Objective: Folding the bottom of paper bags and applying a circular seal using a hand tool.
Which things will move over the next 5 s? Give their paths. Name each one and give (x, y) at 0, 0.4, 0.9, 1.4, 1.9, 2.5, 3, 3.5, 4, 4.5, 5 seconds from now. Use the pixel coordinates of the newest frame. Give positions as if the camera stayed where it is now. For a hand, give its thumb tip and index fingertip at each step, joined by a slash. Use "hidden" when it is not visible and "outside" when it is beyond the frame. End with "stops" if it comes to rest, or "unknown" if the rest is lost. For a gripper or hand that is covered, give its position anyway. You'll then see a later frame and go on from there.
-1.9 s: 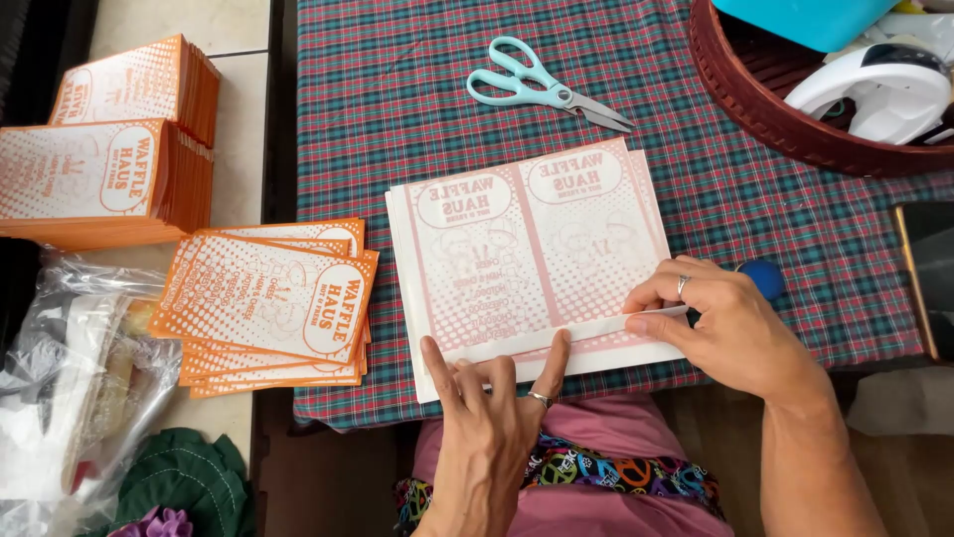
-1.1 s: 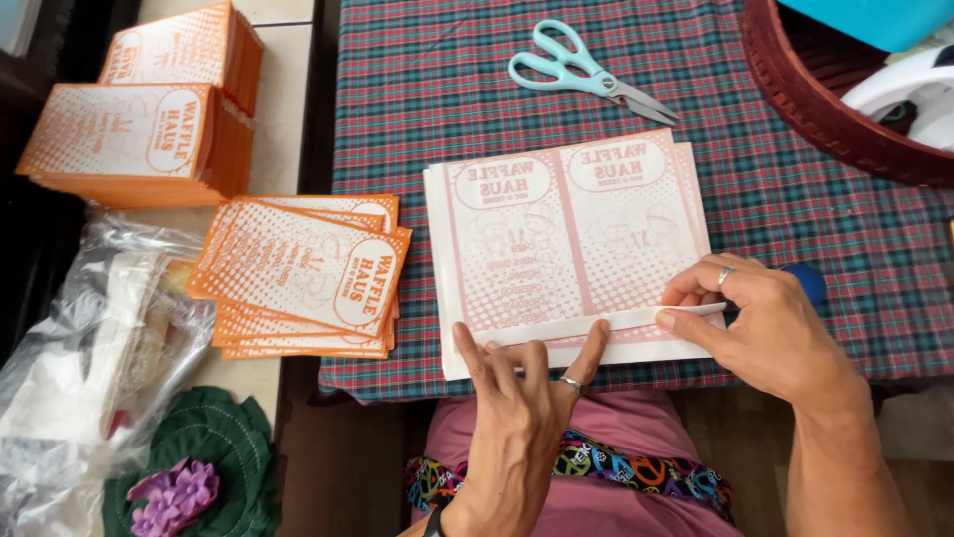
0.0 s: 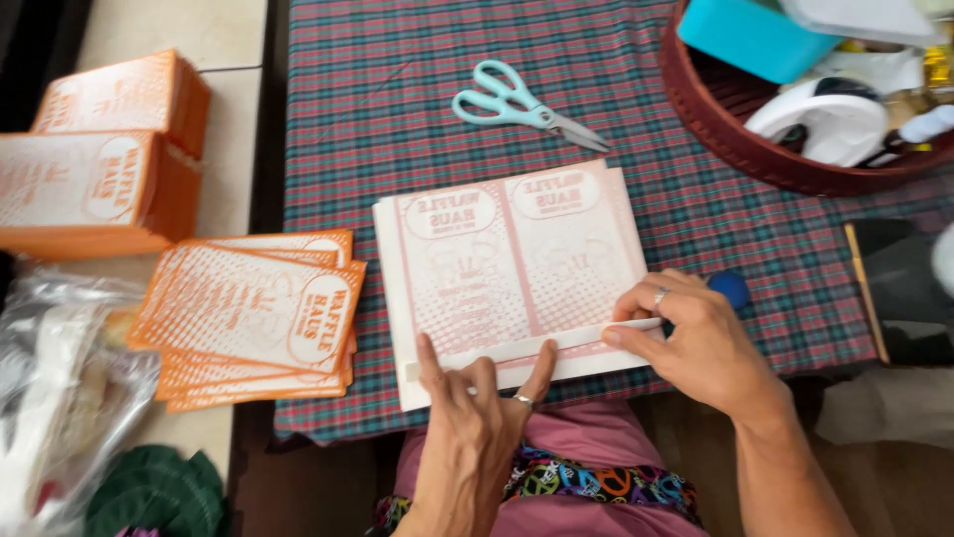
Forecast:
round blue pressing tool: (726, 291) (726, 291) (726, 291) (701, 297) (702, 292) (686, 296) (613, 336) (690, 307) (713, 292) (586, 350) (590, 346)
right hand: (606, 339)/(620, 327) (616, 329)/(632, 309) (641, 320)/(643, 307) (671, 294)/(676, 280) (687, 302)/(698, 274) (665, 304)/(678, 277) (589, 345)/(597, 321) (670, 312)/(683, 288) (689, 299)/(713, 269) (556, 374)/(570, 338) (567, 370)/(574, 339)

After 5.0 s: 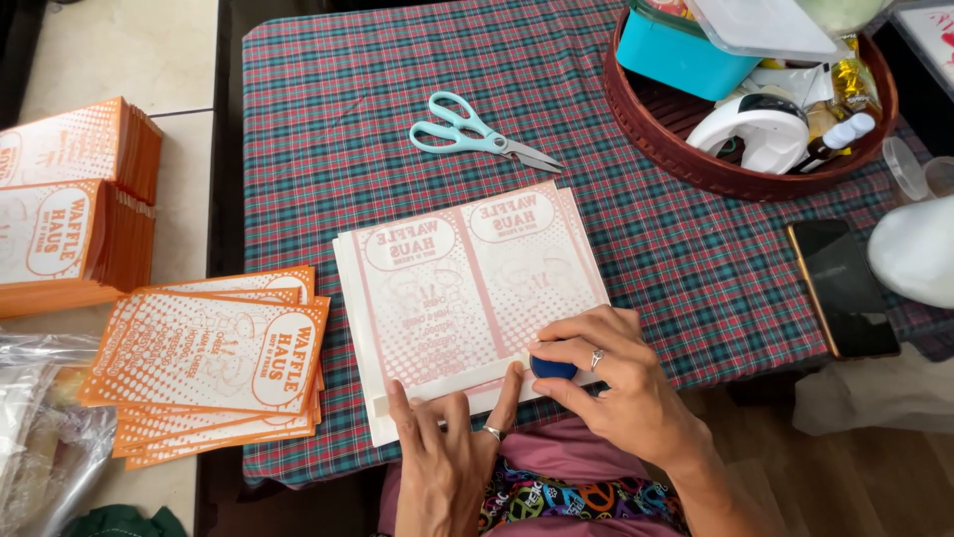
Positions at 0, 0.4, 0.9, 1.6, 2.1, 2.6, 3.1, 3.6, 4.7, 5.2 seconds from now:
round blue pressing tool: (553, 364) (523, 379) (512, 394) (535, 387) (628, 346) (640, 331) (526, 365) (451, 382) (329, 401) (360, 385)
left hand: (451, 416)/(519, 365) (459, 428)/(482, 377) (482, 422)/(479, 377) (468, 421)/(476, 378) (449, 426)/(479, 373) (452, 428)/(480, 370) (475, 436)/(469, 379) (494, 427)/(459, 377) (352, 410)/(344, 401) (389, 389)/(364, 378)
right hand: (532, 389)/(535, 359) (494, 398)/(501, 372) (483, 408)/(484, 381) (508, 408)/(514, 377) (612, 357)/(621, 329) (627, 340)/(631, 312) (517, 401)/(508, 345) (469, 421)/(477, 364) (514, 389)/(502, 368) (513, 386)/(502, 363)

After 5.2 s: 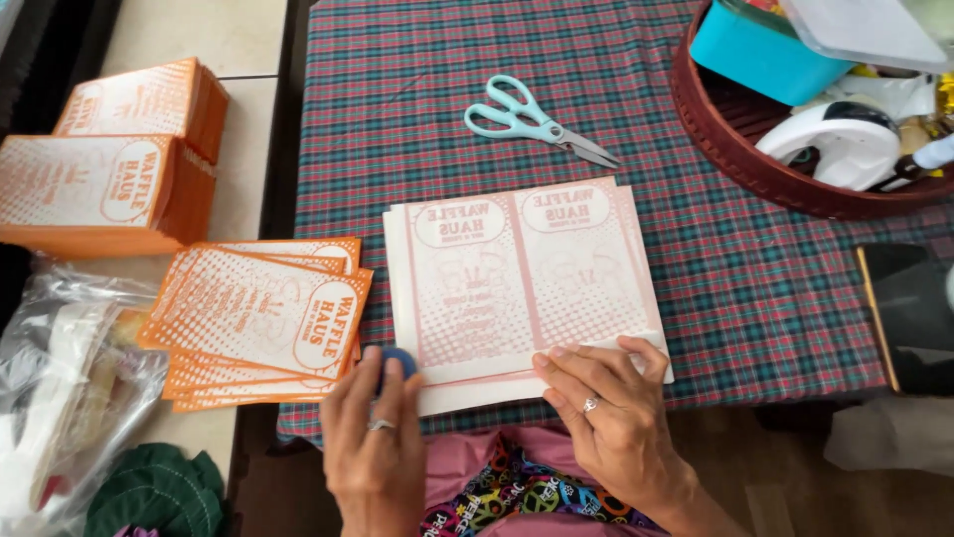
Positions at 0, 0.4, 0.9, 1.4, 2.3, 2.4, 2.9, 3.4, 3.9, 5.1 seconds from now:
round blue pressing tool: (394, 368) (429, 376) (451, 382) (496, 389) (368, 391) (460, 383) (511, 380) (513, 374) (564, 349) (705, 320)
left hand: (420, 375)/(398, 362) (453, 387)/(431, 368) (474, 390)/(454, 374) (519, 405)/(500, 384) (390, 401)/(369, 387) (483, 409)/(467, 387) (515, 407)/(473, 372) (496, 398)/(483, 358) (492, 374)/(488, 360) (465, 380)/(465, 396)
right hand: (544, 388)/(535, 363) (547, 388)/(537, 360) (547, 386)/(536, 361) (553, 389)/(541, 361) (543, 391)/(536, 362) (543, 393)/(535, 361) (529, 407)/(520, 356) (508, 405)/(507, 360) (549, 364)/(558, 349) (704, 325)/(705, 305)

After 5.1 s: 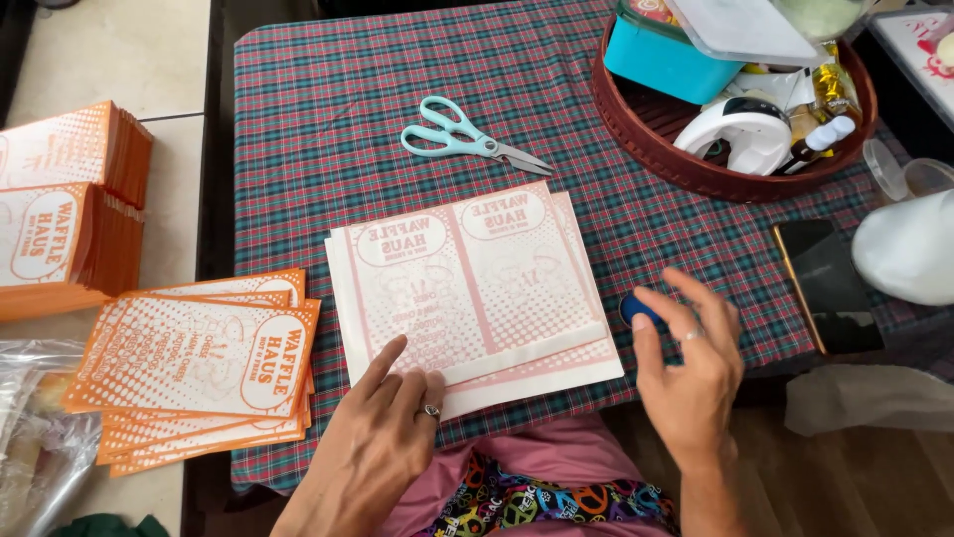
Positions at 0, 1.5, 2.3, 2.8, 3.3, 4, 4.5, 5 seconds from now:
printed Waffle Haus paper bag sheet: (471, 291) (454, 311) (437, 281) (429, 275) (434, 273) (440, 276) stops
left hand: (420, 398)/(423, 414) (402, 440)/(405, 422) (461, 396)/(482, 371) (470, 383)/(474, 406) (482, 391)/(493, 405) (533, 348)/(519, 367) (538, 346)/(524, 344) (537, 344)/(520, 351)
right hand: (642, 314)/(641, 295) (507, 360)/(497, 364) (552, 351)/(539, 347) (551, 367)/(550, 351) (560, 365)/(557, 353) (562, 357)/(553, 328) (566, 348)/(569, 341) (564, 343)/(568, 340)

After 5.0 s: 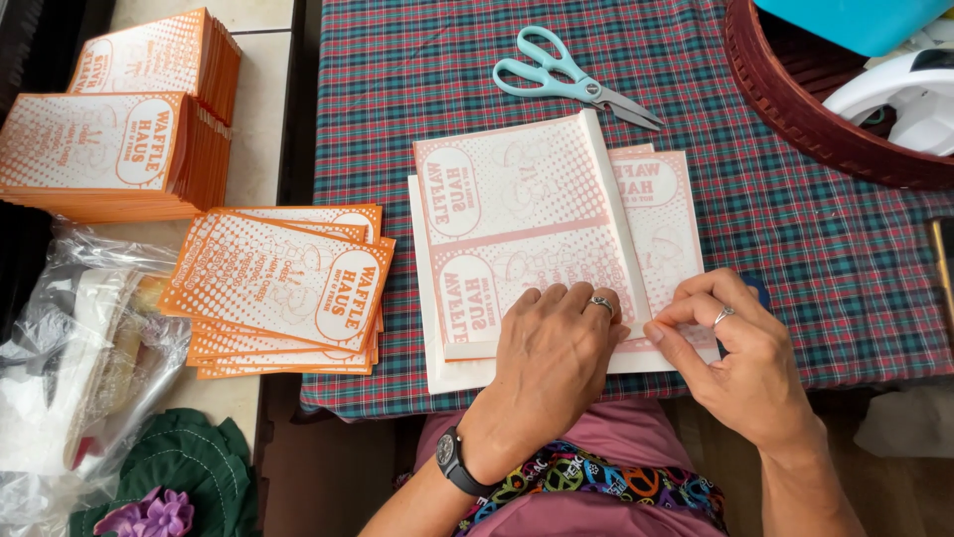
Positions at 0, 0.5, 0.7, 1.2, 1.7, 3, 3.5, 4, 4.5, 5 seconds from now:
left hand: (622, 320)/(601, 325) (621, 325)/(606, 314) (618, 321)/(606, 313) (559, 356)/(528, 345) (478, 354)/(458, 359) (466, 348)/(441, 350) (484, 370)/(497, 357) (501, 402)/(512, 364) (501, 376)/(494, 346) (472, 362)/(459, 368)
right hand: (654, 325)/(660, 322) (673, 335)/(682, 318) (673, 358)/(651, 345) (629, 376)/(620, 337) (595, 385)/(592, 341) (618, 368)/(592, 343) (627, 370)/(592, 338) (618, 365)/(587, 345) (625, 361)/(588, 345) (617, 367)/(589, 349)

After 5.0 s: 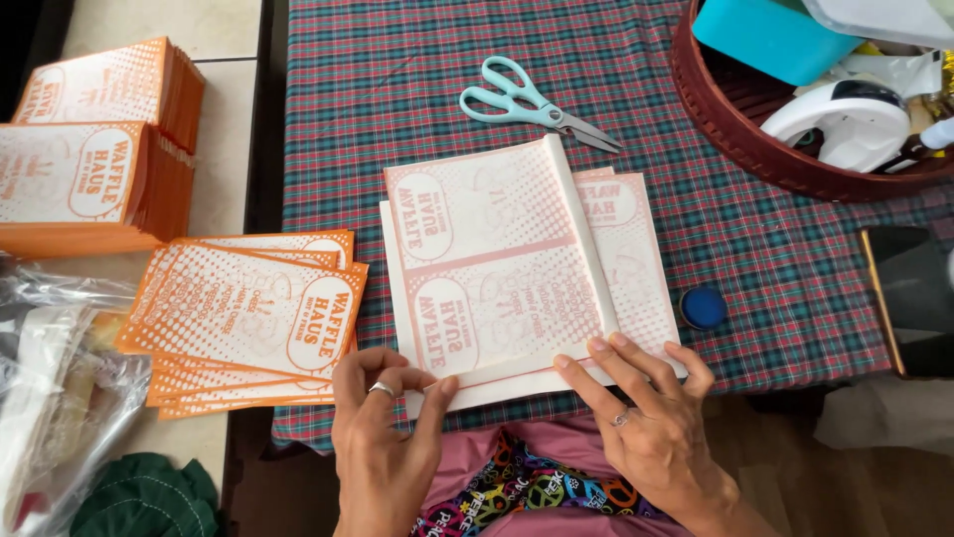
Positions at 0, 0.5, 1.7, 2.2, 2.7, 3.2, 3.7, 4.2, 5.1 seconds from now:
round blue pressing tool: (702, 309) (702, 309) (702, 309) (702, 309) (702, 309) (702, 309) (702, 309) (702, 309) (630, 357)
left hand: (447, 382)/(434, 389) (440, 381)/(413, 384) (514, 410)/(495, 377) (499, 396)/(514, 377) (521, 420)/(477, 377) (466, 376)/(451, 360) (471, 419)/(477, 392) (547, 370)/(554, 360) (671, 399)/(661, 368)
right hand: (588, 378)/(561, 362) (591, 378)/(562, 360) (599, 381)/(553, 365) (599, 387)/(553, 366) (603, 385)/(551, 365) (587, 388)/(559, 372) (589, 384)/(562, 371) (581, 386)/(573, 359) (613, 382)/(606, 371)

